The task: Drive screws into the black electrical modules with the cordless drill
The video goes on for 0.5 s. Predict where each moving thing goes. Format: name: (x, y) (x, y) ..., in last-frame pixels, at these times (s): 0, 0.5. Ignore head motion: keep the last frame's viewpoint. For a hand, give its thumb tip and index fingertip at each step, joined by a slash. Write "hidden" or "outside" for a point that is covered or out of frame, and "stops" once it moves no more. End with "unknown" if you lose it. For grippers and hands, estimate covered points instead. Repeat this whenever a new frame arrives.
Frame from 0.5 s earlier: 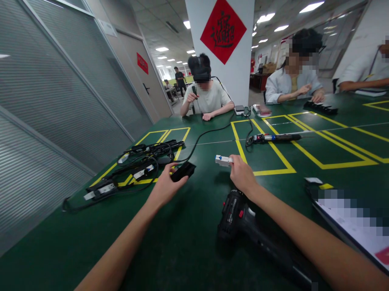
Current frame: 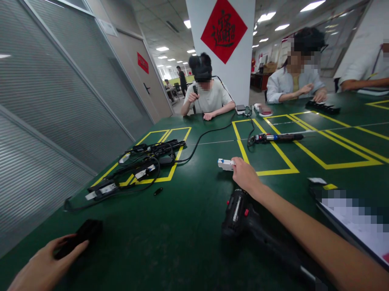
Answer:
black plastic module housing: (136, 200) (43, 253)
white electrical module: (220, 163) (213, 165)

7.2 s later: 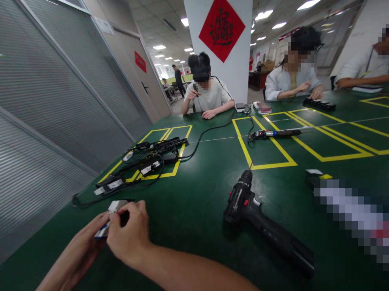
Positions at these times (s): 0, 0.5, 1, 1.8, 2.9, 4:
black cordless drill: (254, 214) (254, 214) (252, 213) (293, 188) (288, 197) (286, 198)
black plastic module housing: (119, 220) (188, 182) (220, 167) (220, 162) (224, 163) (225, 162)
white electrical module: (110, 220) (185, 183) (223, 169) (221, 164) (225, 165) (226, 165)
left hand: (114, 212)/(119, 212) (186, 180)/(186, 176) (224, 173)/(224, 164) (222, 166)/(223, 157) (224, 168)/(224, 158) (225, 168)/(225, 158)
right hand: (117, 216)/(121, 210) (188, 234)/(180, 225) (247, 200)/(244, 183) (284, 188)/(272, 187) (272, 200)/(276, 220) (272, 200)/(277, 222)

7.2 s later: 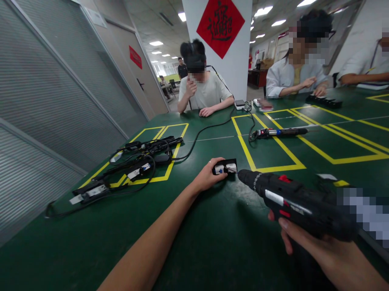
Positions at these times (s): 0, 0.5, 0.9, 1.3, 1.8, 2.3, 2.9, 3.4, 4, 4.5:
right hand: (284, 224)/(293, 251) (284, 223)/(292, 252) (283, 221)/(290, 249) (283, 222)/(292, 251) (281, 218)/(287, 239) (281, 224)/(292, 251) (280, 225)/(287, 249) (277, 223)/(281, 238) (282, 220)/(292, 251) (284, 224)/(292, 250)

